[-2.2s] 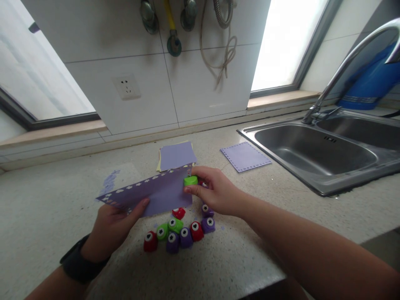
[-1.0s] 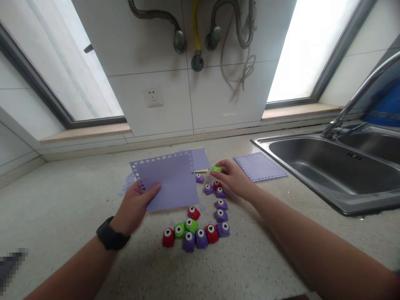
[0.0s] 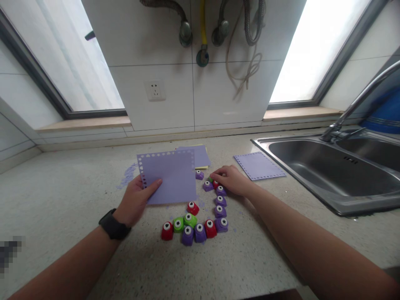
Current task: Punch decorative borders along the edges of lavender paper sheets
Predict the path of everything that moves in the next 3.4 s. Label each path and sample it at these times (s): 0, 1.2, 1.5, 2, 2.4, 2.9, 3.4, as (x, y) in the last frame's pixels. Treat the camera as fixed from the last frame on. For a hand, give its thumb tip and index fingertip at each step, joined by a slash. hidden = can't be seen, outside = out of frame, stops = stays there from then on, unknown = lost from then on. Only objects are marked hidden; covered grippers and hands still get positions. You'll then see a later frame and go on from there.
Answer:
purple craft punch: (208, 186) (208, 186) (208, 186) (208, 186) (207, 186) (211, 173) (220, 163)
right hand: (211, 175)/(211, 179) (218, 167)/(216, 171) (220, 178)/(221, 181) (207, 188)/(206, 182) (206, 189)/(207, 184) (210, 174)/(213, 171) (219, 161)/(223, 161)

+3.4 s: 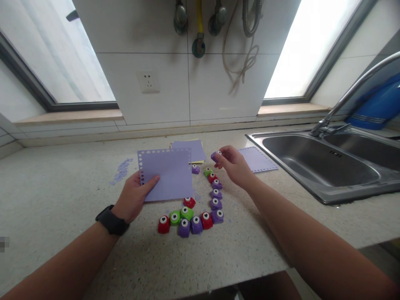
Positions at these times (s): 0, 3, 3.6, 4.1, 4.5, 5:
purple craft punch: (216, 157) (210, 170) (207, 169) (203, 175) stops
right hand: (215, 154)/(219, 155) (209, 182)/(209, 164) (206, 175)/(206, 165) (202, 180)/(200, 170) (201, 181)/(197, 176) (200, 182)/(199, 176)

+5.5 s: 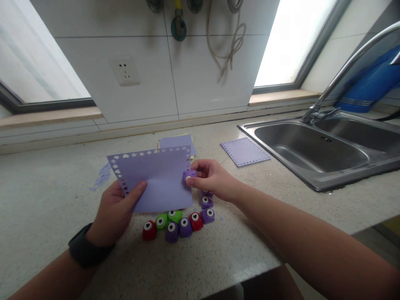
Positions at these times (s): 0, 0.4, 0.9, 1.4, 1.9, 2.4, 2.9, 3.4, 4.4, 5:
lavender paper sheet with punched border: (155, 178) (155, 179) (155, 178) (153, 177) (154, 178) (156, 180) (156, 181) (156, 181) (152, 174) (146, 168)
purple craft punch: (189, 177) (190, 176) (191, 173) (191, 173) (190, 173) (189, 176) (190, 176) (193, 177) (200, 154) (203, 160)
left hand: (144, 182)/(144, 175) (145, 182)/(144, 175) (143, 181)/(143, 174) (143, 181)/(143, 174) (145, 181)/(143, 174) (146, 181)/(144, 175) (146, 182)/(144, 175) (148, 183)/(146, 177) (142, 178)/(141, 172) (135, 173)/(135, 164)
right hand: (184, 186)/(189, 175) (185, 184)/(190, 175) (186, 177)/(189, 171) (188, 175)/(188, 171) (188, 176)/(189, 171) (185, 180)/(190, 175) (184, 181)/(190, 174) (186, 184)/(197, 175) (200, 153)/(200, 155) (200, 157)/(202, 164)

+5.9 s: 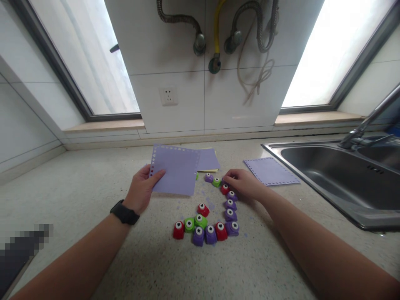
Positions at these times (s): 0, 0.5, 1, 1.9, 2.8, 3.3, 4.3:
lavender paper sheet with punched border: (175, 171) (184, 172) (208, 161) (210, 160) (208, 160) (208, 159) (214, 154)
left hand: (165, 171)/(163, 165) (174, 174)/(172, 167) (194, 163)/(191, 158) (198, 178)/(196, 180) (194, 177)/(191, 177) (194, 177)/(190, 177) (188, 173)/(188, 172)
right hand: (224, 178)/(225, 183) (222, 171)/(218, 174) (224, 171)/(222, 174) (227, 169)/(224, 170) (228, 170)/(226, 171) (227, 170)/(225, 172) (233, 165)/(230, 167)

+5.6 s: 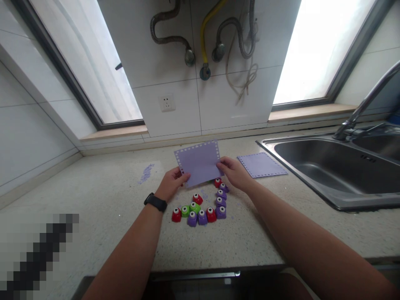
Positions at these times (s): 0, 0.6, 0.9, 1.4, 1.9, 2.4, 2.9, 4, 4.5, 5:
lavender paper sheet with punched border: (199, 163) (197, 164) (197, 163) (196, 163) (200, 178) (199, 173) (197, 168) (194, 170) (193, 170) (190, 169)
left hand: (190, 174)/(189, 174) (191, 175)/(189, 177) (190, 174)/(189, 176) (188, 172)/(186, 174) (184, 173)/(185, 169) (184, 171)/(184, 163) (183, 171)/(181, 170) (190, 174)/(190, 170) (189, 173)/(190, 169) (187, 172)/(187, 168)
right hand: (218, 165)/(218, 168) (216, 166)/(216, 169) (216, 167)/(216, 169) (215, 169)/(215, 170) (219, 165)/(213, 165) (219, 166)/(212, 161) (215, 168)/(213, 168) (211, 173)/(213, 174) (213, 170)/(212, 171) (222, 163)/(220, 166)

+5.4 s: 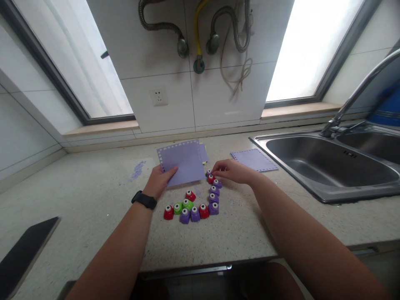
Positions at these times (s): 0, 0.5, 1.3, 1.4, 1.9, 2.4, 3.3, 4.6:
purple craft punch: (217, 183) (217, 180) (214, 154) (214, 155) (213, 161) (210, 167) stops
right hand: (214, 174)/(214, 176) (219, 184)/(219, 178) (215, 157)/(218, 153) (214, 160)/(214, 153) (210, 167)/(208, 159) (207, 170)/(205, 168) (207, 173)/(204, 168) (206, 176)/(207, 172)

